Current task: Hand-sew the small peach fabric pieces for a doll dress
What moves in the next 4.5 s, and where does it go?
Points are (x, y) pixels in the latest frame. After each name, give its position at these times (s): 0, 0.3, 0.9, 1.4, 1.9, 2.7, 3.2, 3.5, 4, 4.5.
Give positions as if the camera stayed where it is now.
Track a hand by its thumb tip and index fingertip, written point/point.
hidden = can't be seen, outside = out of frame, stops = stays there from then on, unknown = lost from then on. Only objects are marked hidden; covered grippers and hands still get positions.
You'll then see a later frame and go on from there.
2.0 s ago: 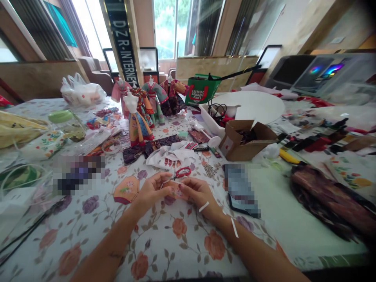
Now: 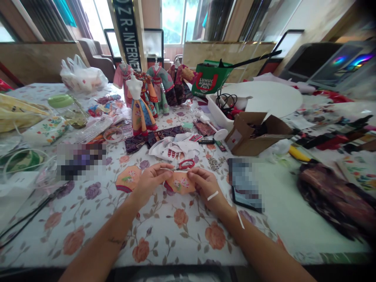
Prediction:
peach embroidered fabric piece with red trim: (179, 183) (181, 190) (181, 190) (181, 193) (181, 194) stops
left hand: (173, 171)/(174, 168) (179, 182)/(178, 172) (177, 178)/(177, 169) (178, 180)/(179, 173) (178, 179)/(179, 175) (179, 181)/(179, 176) (178, 182)/(181, 178) (178, 182)/(181, 178) (179, 181)/(180, 178) (177, 182)/(183, 181)
right hand: (188, 174)/(188, 174) (185, 178)/(181, 176) (182, 180)/(182, 179) (181, 181)/(181, 182) (182, 182)/(179, 183) (181, 184)/(179, 184) (181, 183)/(180, 184) (181, 184)/(179, 183) (181, 184)/(180, 183) (184, 181)/(180, 180)

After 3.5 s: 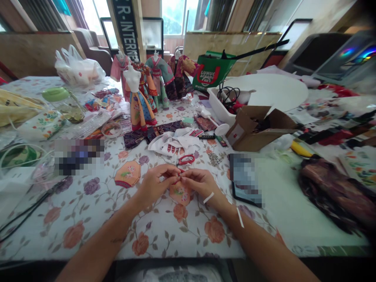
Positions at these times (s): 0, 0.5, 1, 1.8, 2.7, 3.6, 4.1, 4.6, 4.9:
left hand: (178, 177)/(181, 174) (179, 176)/(179, 174) (177, 177)/(183, 176) (178, 177)/(183, 176) (178, 177)/(183, 177) (180, 176)/(180, 175) (181, 177)/(179, 179) (178, 177)/(179, 181) (179, 178)/(180, 182)

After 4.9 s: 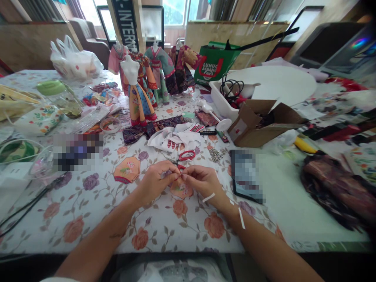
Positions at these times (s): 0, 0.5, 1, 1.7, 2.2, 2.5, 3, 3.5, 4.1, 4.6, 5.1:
left hand: (179, 174)/(180, 178) (179, 174)/(179, 177) (182, 172)/(179, 176) (179, 172)/(179, 173) (178, 172)/(183, 171) (178, 172)/(183, 173) (178, 173)/(183, 173) (177, 174)/(184, 172) (175, 170)/(180, 170) (163, 158)/(167, 159) (159, 158)/(163, 160)

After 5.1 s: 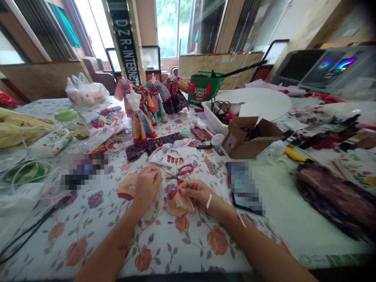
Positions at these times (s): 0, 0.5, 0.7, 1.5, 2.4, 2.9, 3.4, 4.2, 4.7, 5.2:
peach embroidered fabric piece with red trim: (179, 204) (179, 203) (179, 200) (182, 198) (183, 200) (185, 198) stops
left hand: (159, 173)/(163, 175) (159, 171)/(162, 165) (171, 177)/(173, 169) (179, 188)/(177, 175) (179, 188)/(179, 187) (172, 182)/(174, 183) (176, 186)/(175, 176) (177, 188)/(179, 190) (173, 184)/(175, 188) (167, 176)/(168, 182)
right hand: (180, 191)/(178, 192) (181, 190)/(179, 191) (182, 188)/(180, 189) (183, 184)/(181, 186) (181, 188)/(180, 187) (180, 187)/(182, 182) (180, 186)/(182, 174) (181, 187)/(181, 173) (181, 185)/(182, 173) (182, 181)/(183, 173)

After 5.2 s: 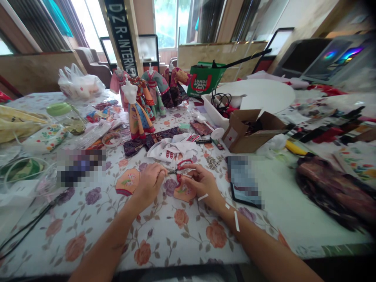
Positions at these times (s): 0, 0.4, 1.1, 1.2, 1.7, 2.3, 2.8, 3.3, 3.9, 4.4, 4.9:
peach embroidered fabric piece with red trim: (184, 191) (184, 191) (179, 187) (179, 187) (179, 192) (179, 195) (179, 196) (178, 196) (179, 197) (179, 197) (182, 195)
left hand: (165, 171)/(166, 177) (162, 168)/(162, 175) (174, 177)/(178, 179) (177, 182)/(179, 183) (178, 181)/(178, 182) (179, 181)/(177, 183) (179, 182)/(177, 184) (176, 183)/(177, 187) (177, 184)/(178, 189) (176, 184)/(177, 187) (176, 184)/(182, 182)
right hand: (181, 177)/(182, 168) (182, 176)/(182, 168) (181, 181)/(180, 170) (181, 184)/(179, 172) (179, 183)/(177, 183) (180, 184)/(178, 184) (181, 185)/(177, 184) (180, 185)/(177, 185) (179, 187)/(178, 187) (180, 186)/(177, 185) (180, 181)/(178, 181)

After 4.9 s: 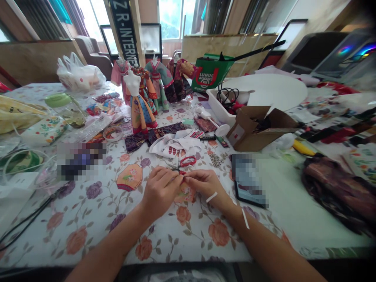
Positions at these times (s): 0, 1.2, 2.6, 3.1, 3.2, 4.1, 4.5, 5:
left hand: (179, 181)/(185, 180) (176, 176)/(179, 177) (181, 183)/(179, 184) (181, 182)/(179, 184) (182, 183)/(180, 184) (180, 185)/(183, 188) stops
right hand: (184, 179)/(181, 178) (183, 181)/(180, 180) (184, 181)/(182, 181) (185, 183)/(183, 180) (185, 184)/(183, 181) (184, 186)/(180, 175) (183, 188)/(179, 175) (183, 190)/(180, 174)

